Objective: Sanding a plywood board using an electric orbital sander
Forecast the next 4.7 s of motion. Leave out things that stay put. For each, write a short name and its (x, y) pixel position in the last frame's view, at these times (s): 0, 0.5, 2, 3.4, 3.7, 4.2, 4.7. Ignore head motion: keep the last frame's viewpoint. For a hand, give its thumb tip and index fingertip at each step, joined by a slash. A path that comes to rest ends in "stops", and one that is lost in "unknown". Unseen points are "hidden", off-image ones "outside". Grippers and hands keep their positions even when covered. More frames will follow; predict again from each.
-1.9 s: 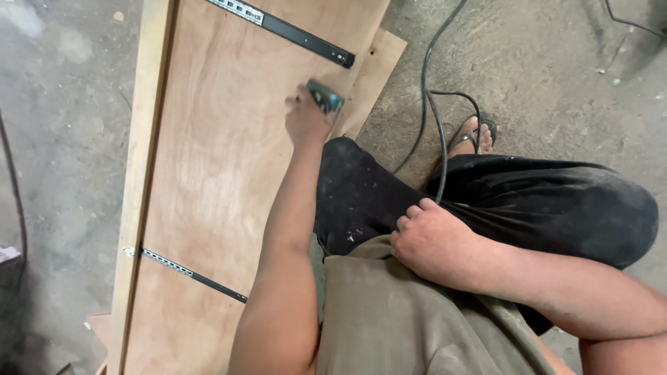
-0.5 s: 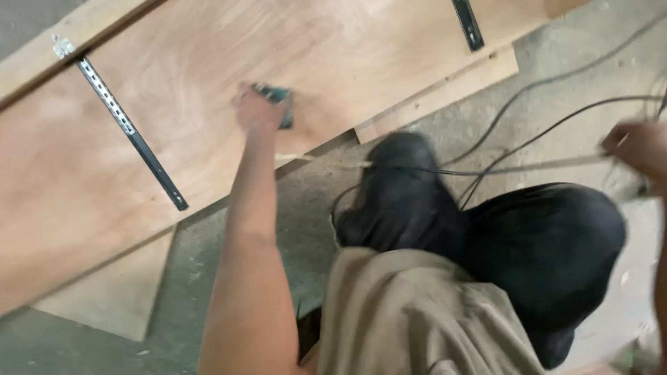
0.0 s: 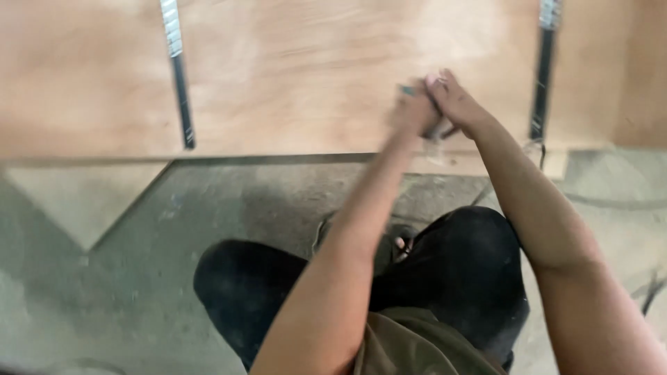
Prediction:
teal corded orbital sander: (424, 108) (346, 94) (186, 123) (174, 133) (181, 106) (165, 68) (168, 57)
left hand: (443, 102)/(419, 75) (233, 167)/(213, 175) (223, 164)/(190, 191) (226, 166)/(190, 190) stops
right hand: (436, 79)/(455, 66) (347, 101)/(349, 71) (192, 142)/(182, 123) (183, 148)/(169, 125) (186, 115)/(178, 92) (172, 72)/(156, 49) (174, 59)/(155, 37)

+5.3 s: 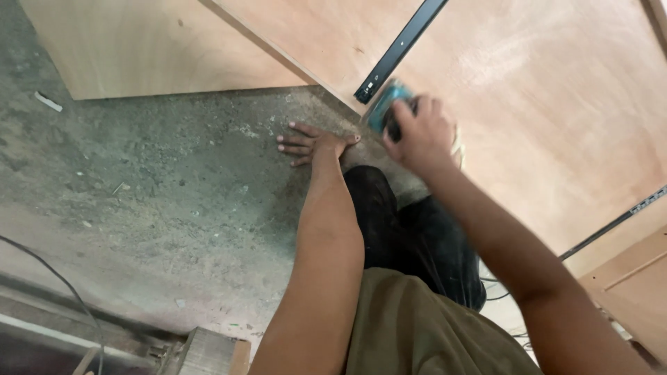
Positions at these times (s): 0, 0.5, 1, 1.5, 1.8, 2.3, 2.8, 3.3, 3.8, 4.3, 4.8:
teal corded orbital sander: (393, 112) (420, 78) (401, 92) (390, 108) (444, 139) (475, 159) (428, 90) (504, 175) (450, 128) (470, 166) (476, 154)
right hand: (386, 130)/(398, 104) (415, 95)/(432, 63) (394, 113)/(406, 86) (381, 129)/(394, 104) (436, 158)/(451, 136) (465, 173)/(478, 159) (415, 110)/(431, 87) (497, 187)/(511, 173) (437, 141)/(445, 130) (462, 176)/(471, 169) (467, 162)/(477, 155)

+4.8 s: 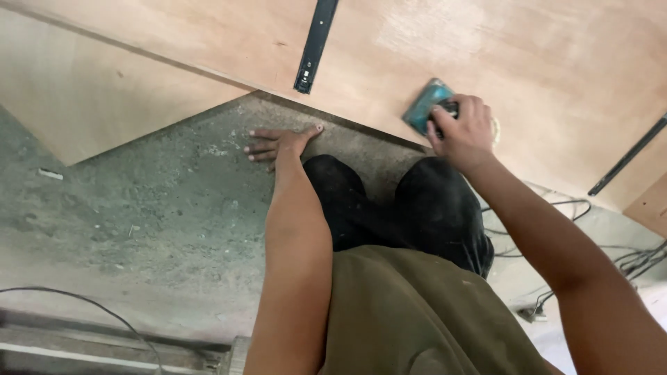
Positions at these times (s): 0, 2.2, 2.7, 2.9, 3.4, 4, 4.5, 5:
teal corded orbital sander: (434, 109) (440, 103) (451, 110) (475, 139) (381, 100) (338, 79) (335, 80) (370, 84)
right hand: (427, 120)/(435, 110) (435, 119)/(439, 110) (442, 121)/(447, 115) (467, 149)/(473, 141) (370, 121)/(372, 103) (332, 102)/(335, 88) (333, 110)/(336, 92) (367, 108)/(371, 92)

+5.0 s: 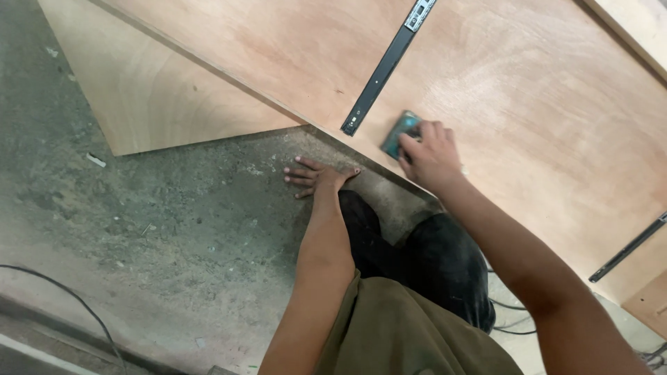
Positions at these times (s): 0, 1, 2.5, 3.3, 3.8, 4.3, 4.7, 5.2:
teal corded orbital sander: (405, 136) (434, 61) outside (405, 75) (447, 1) outside (542, 7) (600, 56)
left hand: (361, 169)/(297, 159) (361, 169)/(296, 163) (351, 172)/(288, 171) (353, 170)/(290, 164) (352, 175)/(290, 166) (352, 173)/(288, 170) (351, 170)/(286, 166) (351, 169)/(285, 164)
right hand: (399, 155)/(405, 143) (429, 75)/(434, 58) outside (393, 102)/(393, 82) (441, 28)/(447, 5) outside (548, 15)/outside (612, 61)/(616, 45)

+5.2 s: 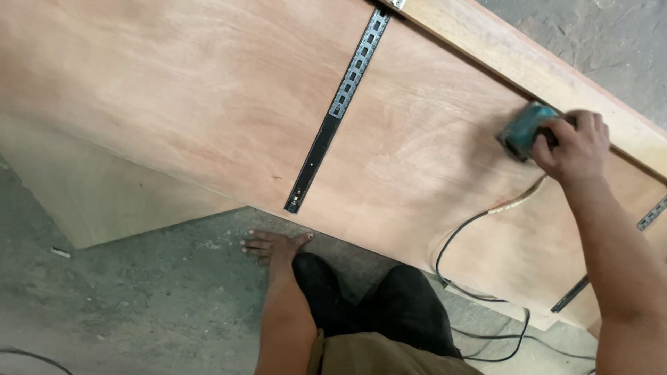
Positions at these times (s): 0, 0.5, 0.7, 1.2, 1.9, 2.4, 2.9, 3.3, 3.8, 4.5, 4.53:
teal corded orbital sander: (530, 131) (429, 71) (412, 61) (499, 112) (474, 112) (402, 71) (485, 106) (560, 156) (448, 105) (403, 92) (409, 95)
right hand: (542, 137)/(544, 122) (427, 75)/(437, 62) (411, 68)/(420, 50) (506, 120)/(510, 103) (479, 118)/(483, 105) (392, 71)/(404, 55) (480, 104)/(491, 96) (564, 153)/(570, 146) (438, 112)/(450, 104) (394, 96)/(409, 87) (399, 101)/(414, 91)

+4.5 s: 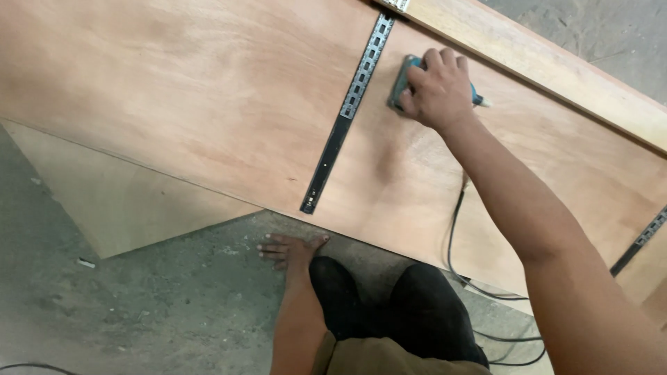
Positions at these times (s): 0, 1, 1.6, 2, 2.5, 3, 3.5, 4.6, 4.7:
teal corded orbital sander: (414, 85) (498, 131) (395, 87) (420, 101) (519, 158) (452, 123) (383, 99) (494, 162) (508, 171)
right hand: (405, 92)/(419, 81) (499, 134)/(507, 124) (384, 94)/(398, 80) (415, 105)/(427, 95) (523, 161)/(524, 152) (450, 125)/(460, 120) (380, 103)/(391, 98) (501, 162)/(505, 157) (516, 169)/(518, 164)

